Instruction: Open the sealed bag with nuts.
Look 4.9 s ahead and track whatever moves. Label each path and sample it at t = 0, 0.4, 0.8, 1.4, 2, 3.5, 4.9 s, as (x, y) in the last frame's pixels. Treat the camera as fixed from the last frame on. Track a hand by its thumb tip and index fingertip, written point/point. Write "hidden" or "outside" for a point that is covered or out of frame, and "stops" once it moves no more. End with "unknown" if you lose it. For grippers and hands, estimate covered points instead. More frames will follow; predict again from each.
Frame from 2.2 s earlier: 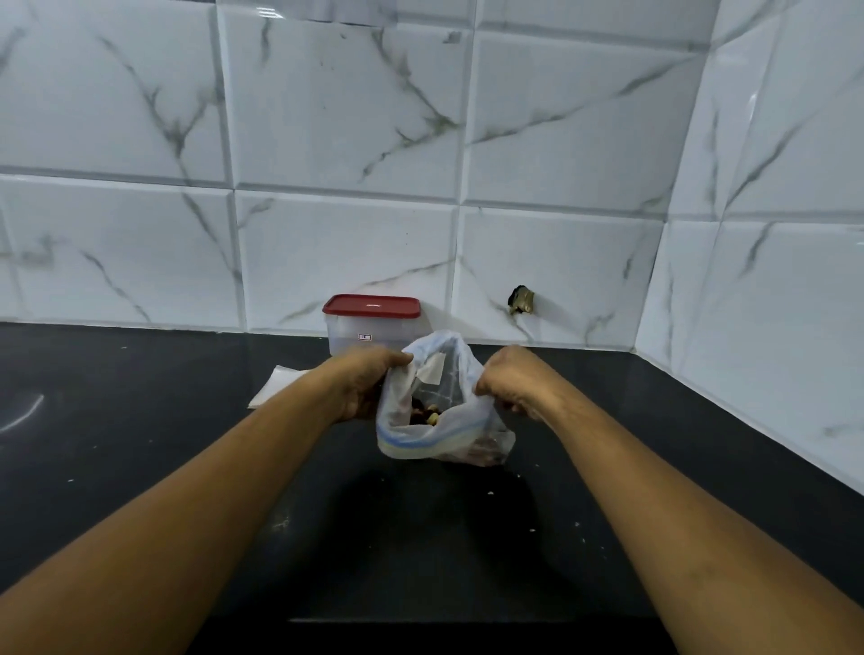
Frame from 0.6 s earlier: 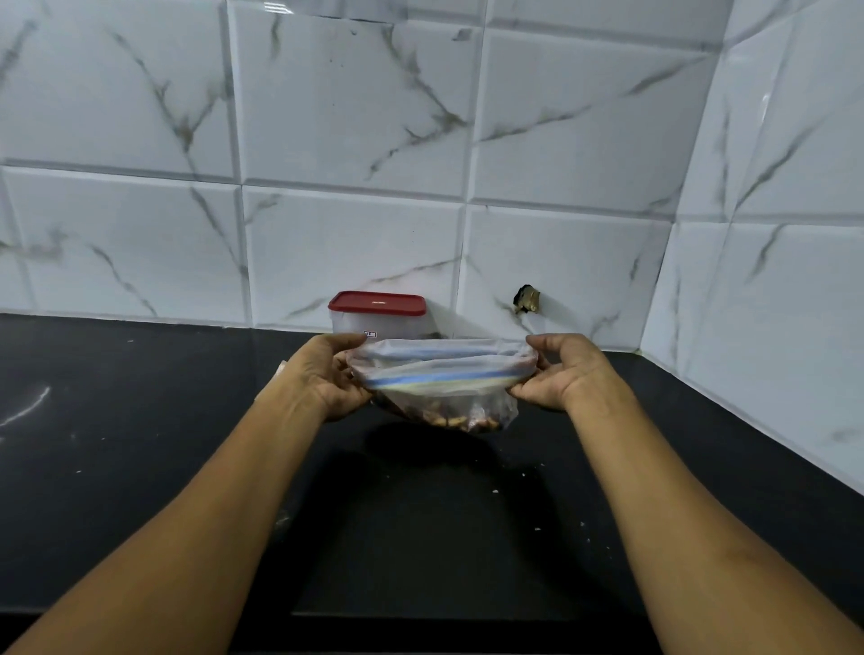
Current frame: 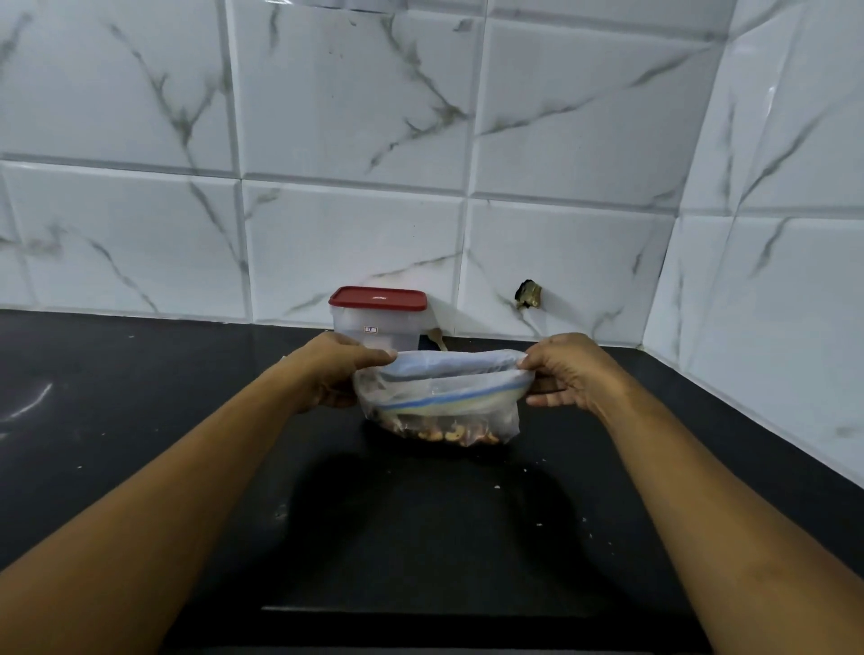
zip bag of mixed nuts: (443, 400) (446, 390) (442, 401) (440, 395) (436, 400) (447, 382) (445, 405)
left hand: (394, 355)/(380, 368) (391, 344)/(385, 360) (375, 374)/(375, 366) (346, 367)/(367, 364) (422, 366)/(426, 365) (370, 366)/(388, 359) (436, 340)/(431, 370)
right hand: (522, 368)/(523, 361) (519, 344)/(518, 340) (525, 366)/(523, 361) (542, 360)/(538, 356) (483, 353)/(497, 393) (532, 388)/(509, 379) (474, 354)/(477, 363)

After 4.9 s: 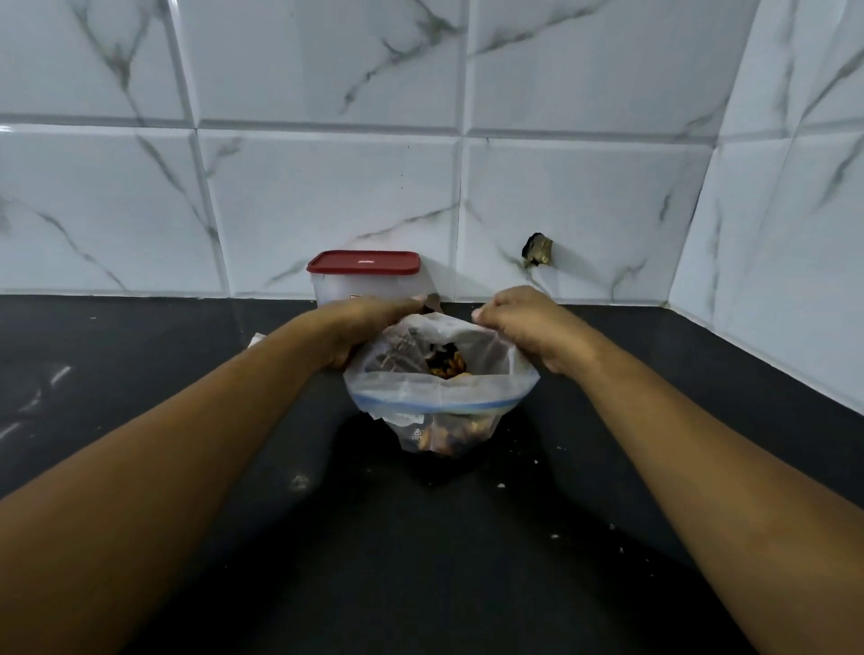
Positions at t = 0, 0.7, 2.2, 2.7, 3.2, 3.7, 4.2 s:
zip bag of mixed nuts: (440, 384) (423, 382) (445, 366) (436, 386) (437, 382) (450, 390) (454, 386)
left hand: (426, 307)/(422, 343) (374, 346)/(366, 345) (419, 329)/(408, 353) (481, 329)/(476, 327) (471, 327)/(463, 347) (488, 341)/(472, 354) (456, 368)/(432, 340)
right hand: (473, 322)/(476, 332) (464, 385)/(463, 379) (523, 357)/(506, 357) (504, 332)/(500, 329) (516, 351)/(517, 353) (528, 352)/(504, 349) (530, 357)/(542, 373)

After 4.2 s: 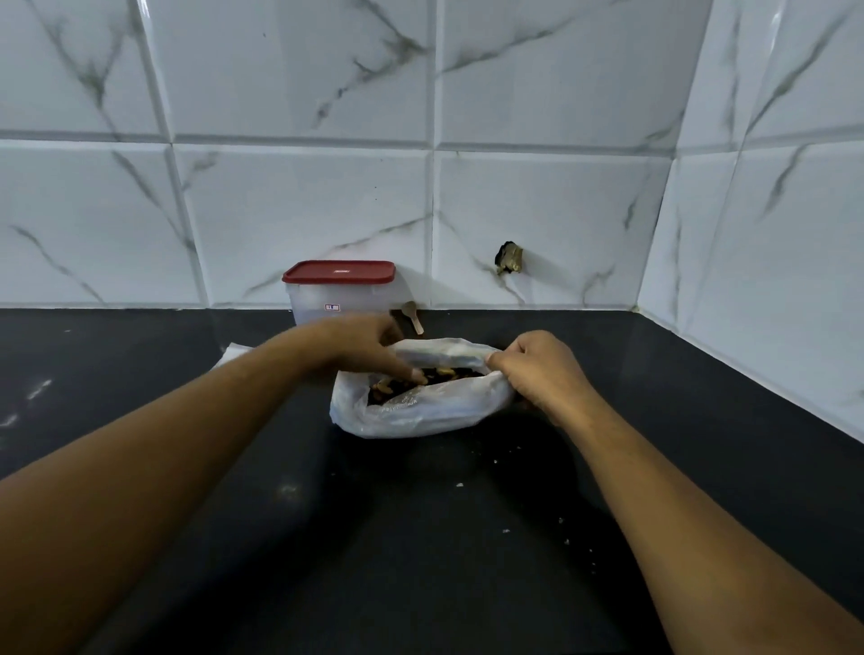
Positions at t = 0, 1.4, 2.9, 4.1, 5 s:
zip bag of mixed nuts: (421, 392) (420, 382) (445, 384) (446, 385) (469, 367)
left hand: (422, 374)/(401, 348) (359, 351)/(337, 347) (398, 324)/(408, 343) (421, 351)/(412, 331) (431, 360)/(435, 330)
right hand: (494, 362)/(505, 377) (453, 382)/(493, 389) (435, 323)/(438, 346) (456, 330)/(473, 328) (486, 367)/(481, 341)

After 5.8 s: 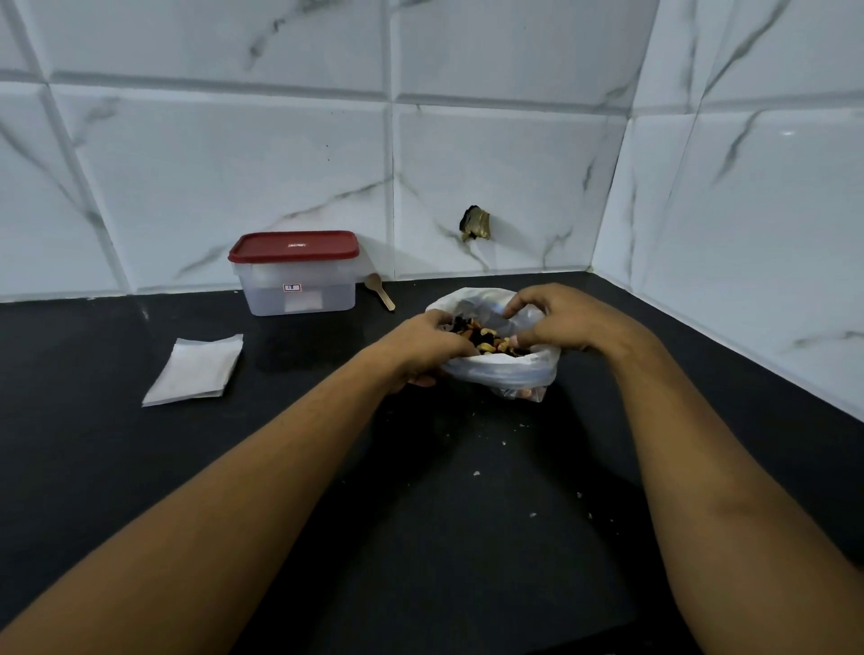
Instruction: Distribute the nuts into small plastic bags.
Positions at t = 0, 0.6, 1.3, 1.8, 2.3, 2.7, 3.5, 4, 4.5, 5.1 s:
stack of small plastic bags: (196, 370) (196, 370) (193, 369) (193, 408) (187, 516) (179, 528) (209, 510) stops
single small clear plastic bag: hidden hidden hidden hidden hidden (214, 463) (324, 328) (351, 321) (362, 346) (368, 353)
left hand: (473, 346)/(457, 314) (396, 331)/(374, 303) (189, 376)/(183, 348) (157, 368)/(164, 367) (187, 454)/(188, 434) (189, 454)/(176, 447) (323, 305)/(310, 313) (356, 328)/(355, 336) (366, 339)/(371, 351) (363, 348)/(368, 372)
right hand: (509, 344)/(500, 316) (464, 308)/(460, 287) (212, 362)/(219, 336) (220, 393)/(213, 374) (217, 457)/(220, 422) (245, 445)/(246, 433) (353, 316)/(359, 316) (364, 345)/(373, 333) (380, 343)/(376, 349) (403, 355)/(371, 361)

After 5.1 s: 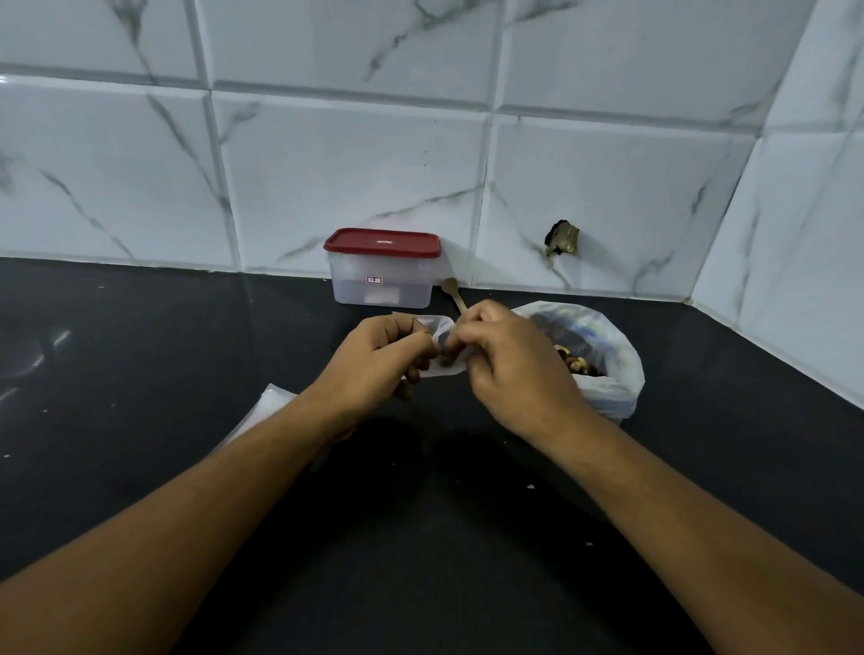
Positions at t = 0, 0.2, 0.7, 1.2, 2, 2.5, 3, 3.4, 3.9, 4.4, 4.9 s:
single small clear plastic bag: (436, 344) (425, 352) (414, 365) (407, 379) (430, 354) (414, 373) (440, 328) (447, 328) (433, 323) (437, 327) (461, 332)
small wooden spoon: (454, 293) (454, 293) (454, 293) (454, 293) (454, 293) (454, 293) (454, 293) (454, 293) (454, 293) (446, 288) (527, 285)
left hand: (431, 339)/(433, 363) (420, 329)/(420, 352) (411, 328)/(405, 357) (429, 338)/(426, 357) (449, 361)/(443, 371) (460, 371)/(454, 353) (477, 349)/(469, 326) (480, 339)/(451, 325) (461, 327)/(428, 311) (465, 333)/(428, 313) (495, 344)/(456, 311)
right hand: (470, 353)/(438, 353) (448, 361)/(426, 355) (440, 393)/(437, 394) (438, 400)/(431, 402) (463, 306)/(418, 366) (481, 304)/(430, 378) (499, 287)/(445, 347) (518, 296)/(505, 296) (479, 304)/(460, 299) (456, 318)/(453, 312) (531, 263)/(545, 259)

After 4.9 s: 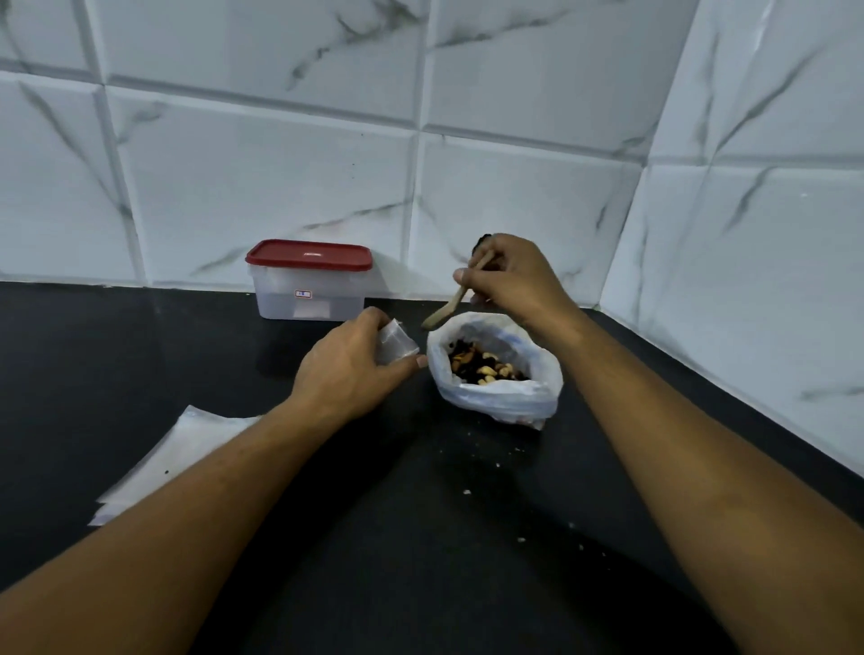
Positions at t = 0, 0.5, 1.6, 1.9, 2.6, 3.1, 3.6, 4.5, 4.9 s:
single small clear plastic bag: (394, 344) (429, 373) (392, 351) (390, 353) (393, 352) (400, 356) (400, 356) (398, 354) (410, 354)
small wooden spoon: (456, 297) (520, 318) (473, 342) (471, 337) (513, 338) (489, 353) (483, 363) (494, 350) (490, 334)
left hand: (428, 355)/(389, 323) (465, 387)/(441, 356) (426, 358)/(402, 345) (425, 357)/(397, 346) (429, 355)/(407, 342) (437, 362)/(417, 353) (439, 365)/(417, 350) (435, 353)/(412, 334) (453, 365)/(427, 346)
right hand: (458, 276)/(472, 272) (532, 299)/(531, 301) (485, 321)/(480, 327) (473, 323)/(476, 319) (528, 298)/(519, 319) (509, 320)/(502, 341) (504, 338)/(495, 352) (529, 330)/(516, 340) (524, 314)/(511, 324)

